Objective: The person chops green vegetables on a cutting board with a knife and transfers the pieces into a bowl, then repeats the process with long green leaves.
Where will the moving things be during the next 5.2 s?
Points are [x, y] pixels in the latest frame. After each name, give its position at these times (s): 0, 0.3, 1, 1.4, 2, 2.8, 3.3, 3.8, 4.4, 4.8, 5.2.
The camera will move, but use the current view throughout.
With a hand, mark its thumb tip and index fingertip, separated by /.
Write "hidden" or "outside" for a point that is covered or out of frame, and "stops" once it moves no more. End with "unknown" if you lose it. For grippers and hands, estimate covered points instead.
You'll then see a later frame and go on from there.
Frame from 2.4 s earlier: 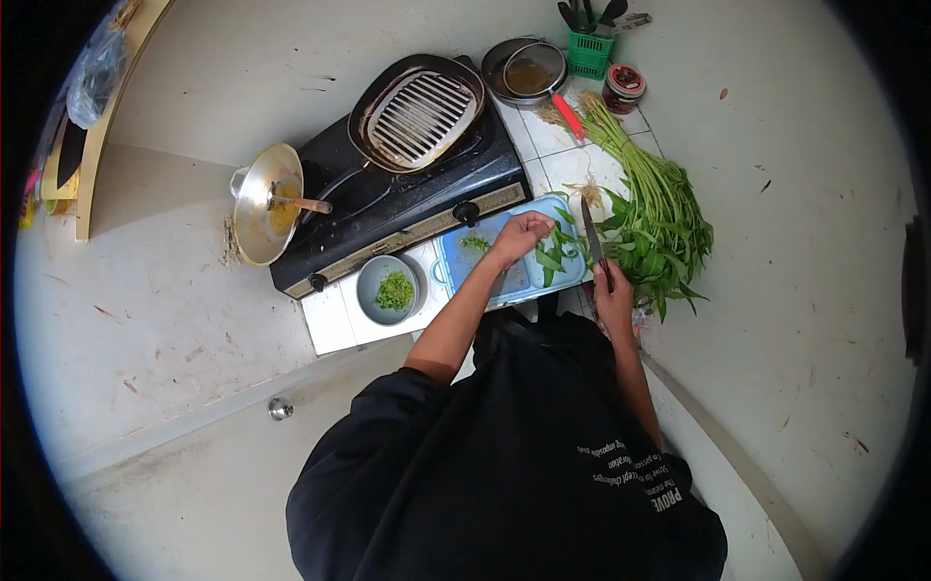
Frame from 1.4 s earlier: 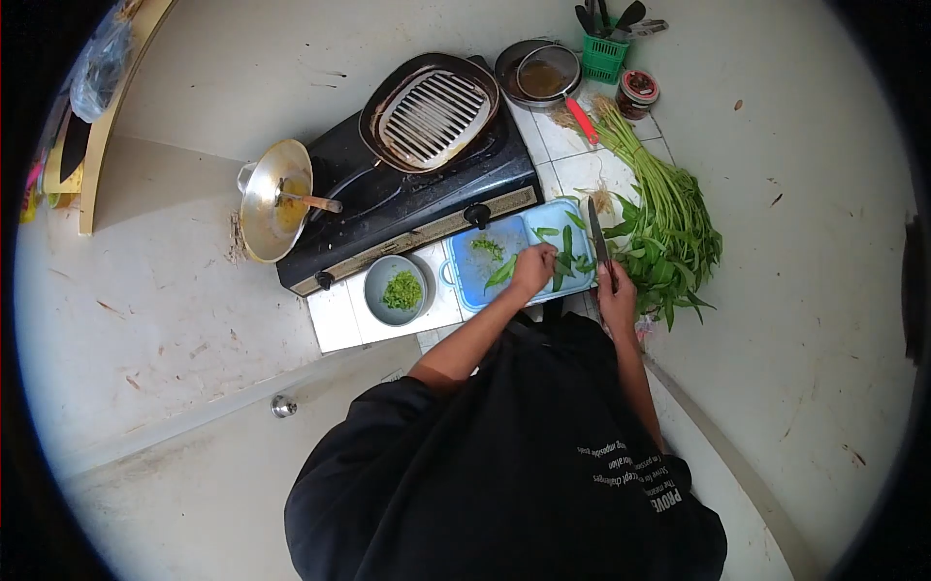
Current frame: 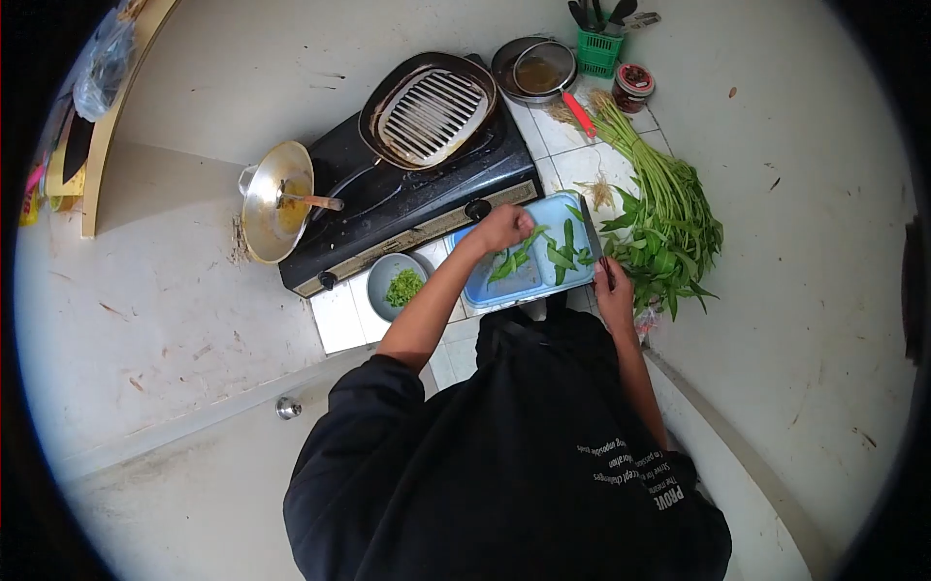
black-handled kitchen knife: [595, 243] [575, 242] [587, 241] [573, 252] [544, 282] stops
left hand: [529, 227]/[526, 227] [510, 258]/[507, 254] [507, 261]/[502, 259] [507, 266]/[506, 261] [509, 268]/[506, 264] [508, 265]/[503, 260] [506, 261]/[504, 257] [508, 262]/[507, 260] [511, 266]/[509, 264] [509, 261]/[508, 260] [512, 258]/[508, 258]
right hand: [597, 262]/[596, 259] [580, 261]/[581, 257] [590, 261]/[590, 260] [579, 271]/[580, 267] [551, 294]/[556, 288] stops

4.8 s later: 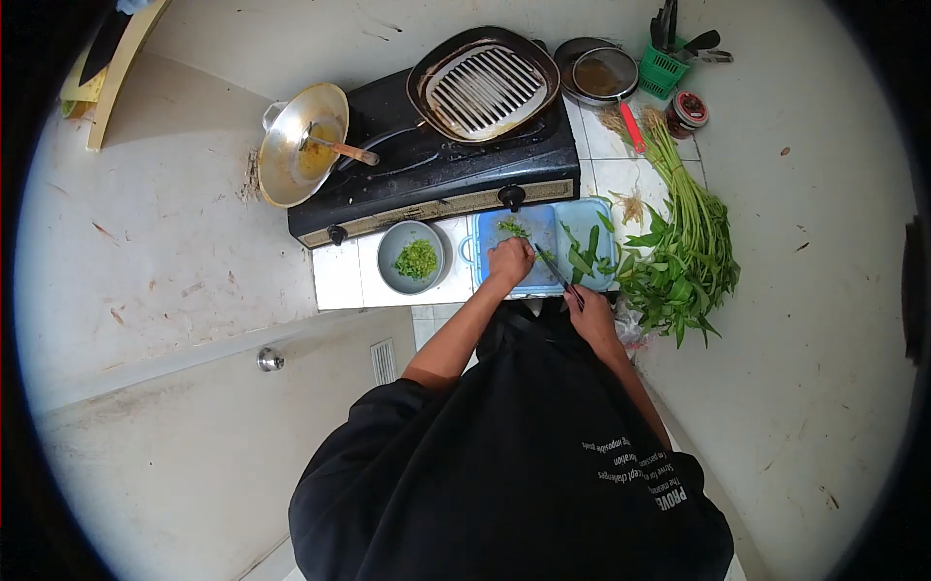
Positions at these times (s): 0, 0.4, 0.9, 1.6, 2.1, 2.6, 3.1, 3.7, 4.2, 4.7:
black-handled kitchen knife: [559, 275] [559, 276] [560, 280] [560, 283] [571, 276] [550, 296] [553, 291] [554, 291] [556, 288] [551, 278]
right hand: [569, 289]/[573, 289] [567, 291]/[572, 291] [568, 296]/[570, 291] [570, 301]/[574, 299] [578, 294]/[581, 289] [562, 312]/[564, 310] [564, 307]/[568, 307] [564, 306]/[568, 306] [565, 306]/[569, 303] [561, 293]/[566, 292]

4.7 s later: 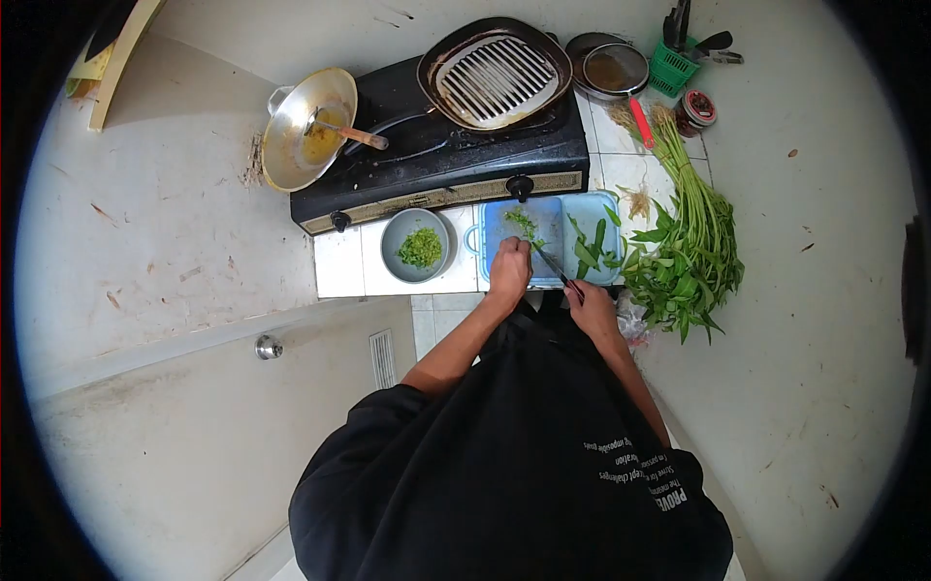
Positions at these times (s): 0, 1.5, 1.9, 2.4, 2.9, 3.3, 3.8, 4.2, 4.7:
black-handled kitchen knife: [557, 270] [558, 271] [561, 274] [558, 271] [551, 264] [551, 266] [549, 264] [541, 253] [545, 263]
right hand: [568, 285]/[572, 284] [568, 287]/[572, 284] [569, 289]/[571, 284] [569, 288]/[571, 281] [561, 278]/[564, 273] [560, 280]/[562, 274] [558, 277]/[560, 271] [553, 270]/[557, 264] [557, 279]/[560, 272]

